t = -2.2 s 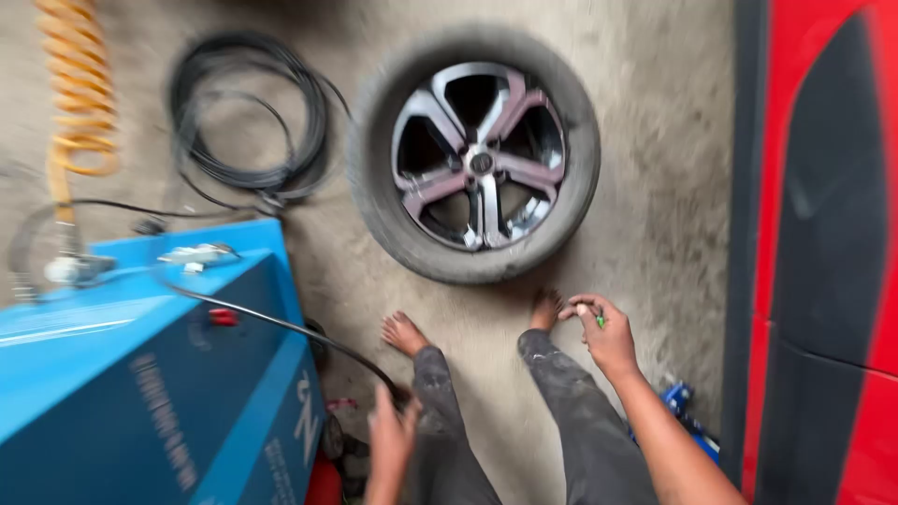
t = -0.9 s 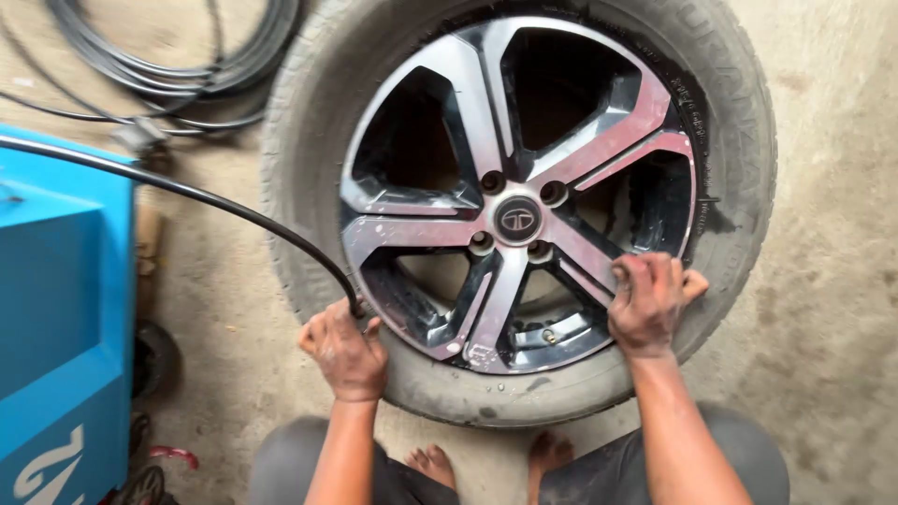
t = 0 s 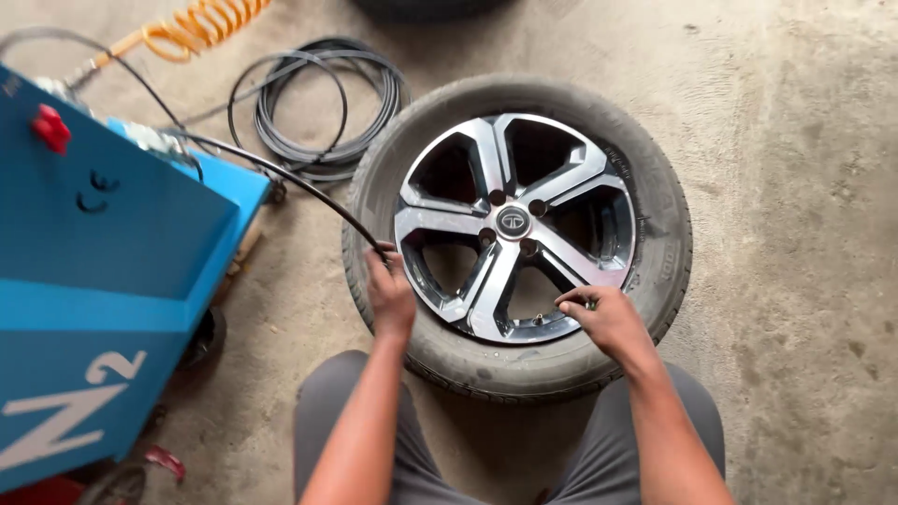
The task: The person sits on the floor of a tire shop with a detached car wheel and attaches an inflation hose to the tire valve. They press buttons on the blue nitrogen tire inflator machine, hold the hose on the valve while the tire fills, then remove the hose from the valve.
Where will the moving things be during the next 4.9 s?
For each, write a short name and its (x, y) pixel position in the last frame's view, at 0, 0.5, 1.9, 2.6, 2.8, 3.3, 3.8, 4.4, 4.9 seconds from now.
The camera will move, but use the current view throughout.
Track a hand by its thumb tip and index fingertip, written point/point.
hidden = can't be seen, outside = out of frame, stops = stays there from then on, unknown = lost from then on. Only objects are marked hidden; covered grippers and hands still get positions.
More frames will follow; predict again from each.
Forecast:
black inflation hose: (281, 171) (366, 179) (384, 161) (401, 168) (406, 178) (411, 180) (412, 179) (406, 196) (409, 199)
left hand: (396, 253)/(394, 249) (521, 311)/(507, 301) (515, 321)/(514, 309) (540, 325)/(538, 316) (544, 332)/(540, 325) stops
right hand: (562, 308)/(558, 301) (551, 323)/(551, 315) unknown

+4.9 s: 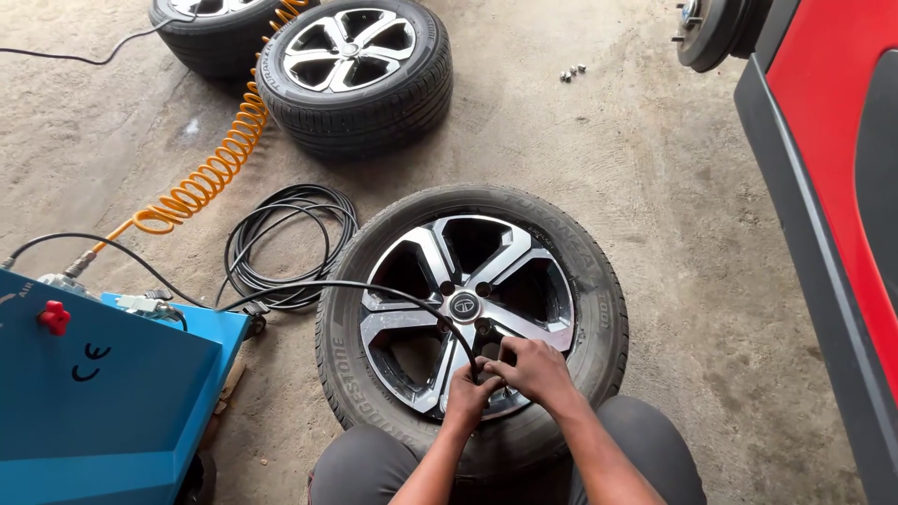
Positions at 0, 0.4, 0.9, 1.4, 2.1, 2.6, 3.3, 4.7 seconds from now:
black inflation hose: (362, 285) (362, 289) (362, 296) (362, 300) (361, 304) (362, 309) (358, 303) (352, 306)

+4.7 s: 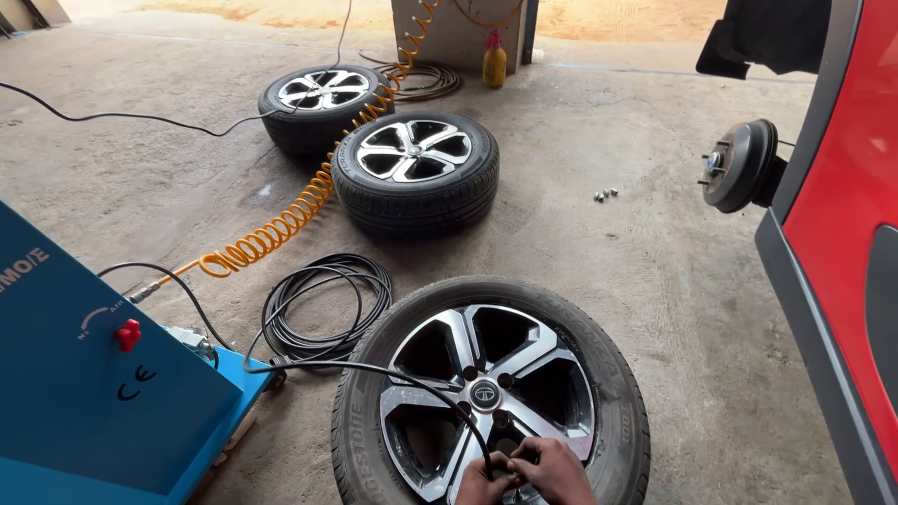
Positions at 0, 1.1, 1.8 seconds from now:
black inflation hose: (379, 369) (389, 347) (404, 377)
left hand: (517, 478)/(515, 472) (504, 466)/(498, 435) (531, 484)/(536, 476)
right hand: (510, 463)/(516, 462) (565, 410)/(562, 421) (557, 408)/(549, 419)

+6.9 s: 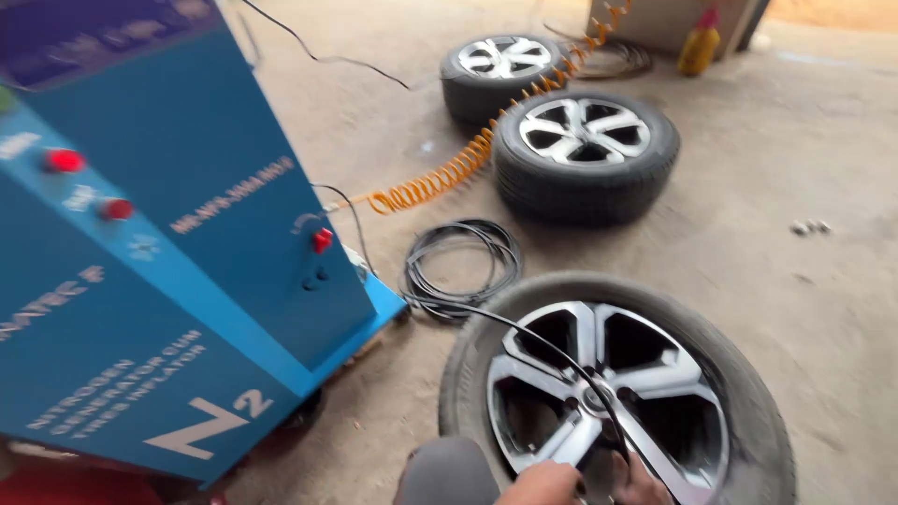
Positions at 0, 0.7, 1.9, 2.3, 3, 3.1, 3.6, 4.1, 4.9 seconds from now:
black inflation hose: (512, 324) (515, 331) (517, 341) (515, 338) (517, 340) (514, 343) (488, 336) (486, 335) (481, 335)
small green valve tool: hidden hidden hidden hidden hidden hidden (588, 444) (408, 458) (369, 433)
left hand: (574, 500)/(574, 488) outside/(618, 490) outside/(603, 498) outside/(605, 501) (605, 503)/(606, 500) outside/(606, 502) outside/(609, 497) unknown
right hand: (619, 457)/(625, 451) (616, 461)/(621, 467) (604, 453)/(614, 464) (604, 454)/(613, 465) (602, 453)/(612, 463) (600, 458)/(610, 471) (541, 440)/(520, 408) (376, 429)/(375, 410) (594, 452)/(591, 471)

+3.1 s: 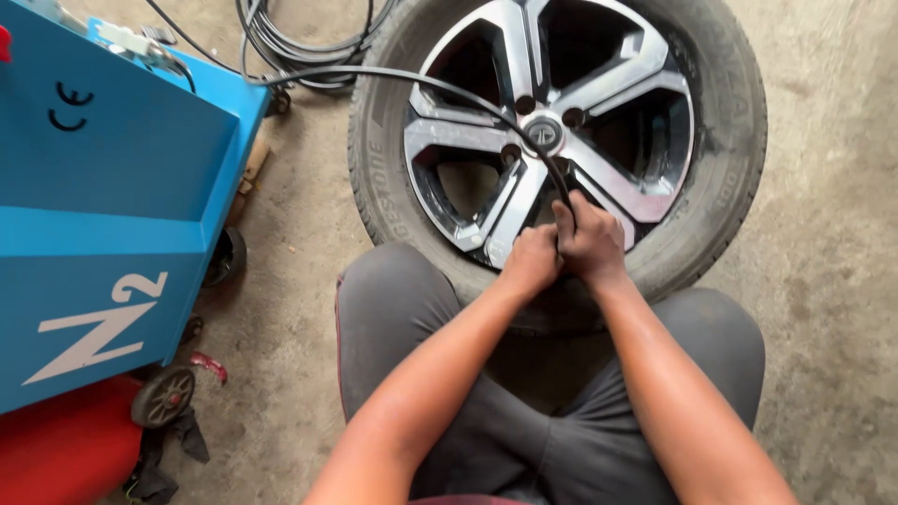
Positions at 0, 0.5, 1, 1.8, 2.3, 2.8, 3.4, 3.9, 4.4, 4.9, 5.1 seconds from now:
car wheel with dusty grey tire: (544, 137) (544, 137) (544, 137) (544, 137) (544, 137) (530, 123) (530, 136) (523, 88) outside outside outside
black inflation hose: (428, 80) (397, 76) (392, 77) (383, 80) (387, 84) (355, 85) (331, 114) (398, 7) outside outside outside
small green valve tool: hidden (543, 176) (363, 235) (312, 225) stops
right hand: (556, 201)/(568, 209) (478, 214)/(444, 182) (294, 240)/(284, 218) (548, 197)/(546, 216) (540, 190)/(541, 209) (526, 174)/(535, 182) (536, 190)/(541, 197) (573, 95)/(568, 133) outside/(684, 11) (696, 7)/(705, 40) (687, 31)/(674, 75)

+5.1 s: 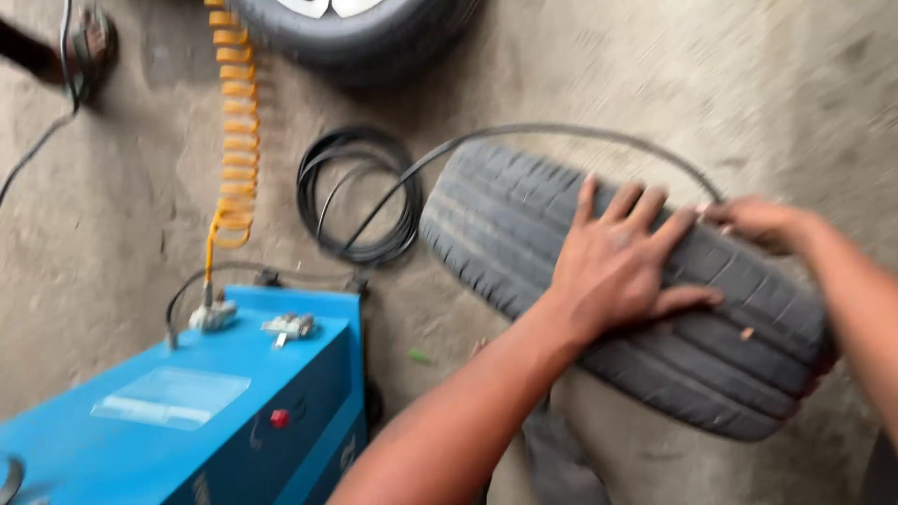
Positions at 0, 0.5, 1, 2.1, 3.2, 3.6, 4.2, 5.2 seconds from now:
car wheel with dusty grey tire: (624, 288) (625, 262) (659, 201) (658, 201) (627, 245) (639, 239) (636, 242) (642, 225)
black inflation hose: (554, 129) (567, 111) (584, 108) (583, 116) (587, 168) (591, 174) (594, 169) (590, 154)
left hand: (716, 304)/(683, 213) (661, 314)/(640, 208) (668, 343)/(656, 239) (673, 360)/(666, 265) (643, 250)/(569, 245) (647, 253)/(588, 246) (643, 247)/(590, 239) (731, 230)/(726, 241)
right hand: (702, 215)/(699, 232) (712, 210)/(718, 231) (725, 212)/(714, 234) (739, 231)/(733, 251) (711, 262)/(703, 281) (708, 267)/(696, 280) (713, 264)/(707, 284) (704, 251)/(692, 262)

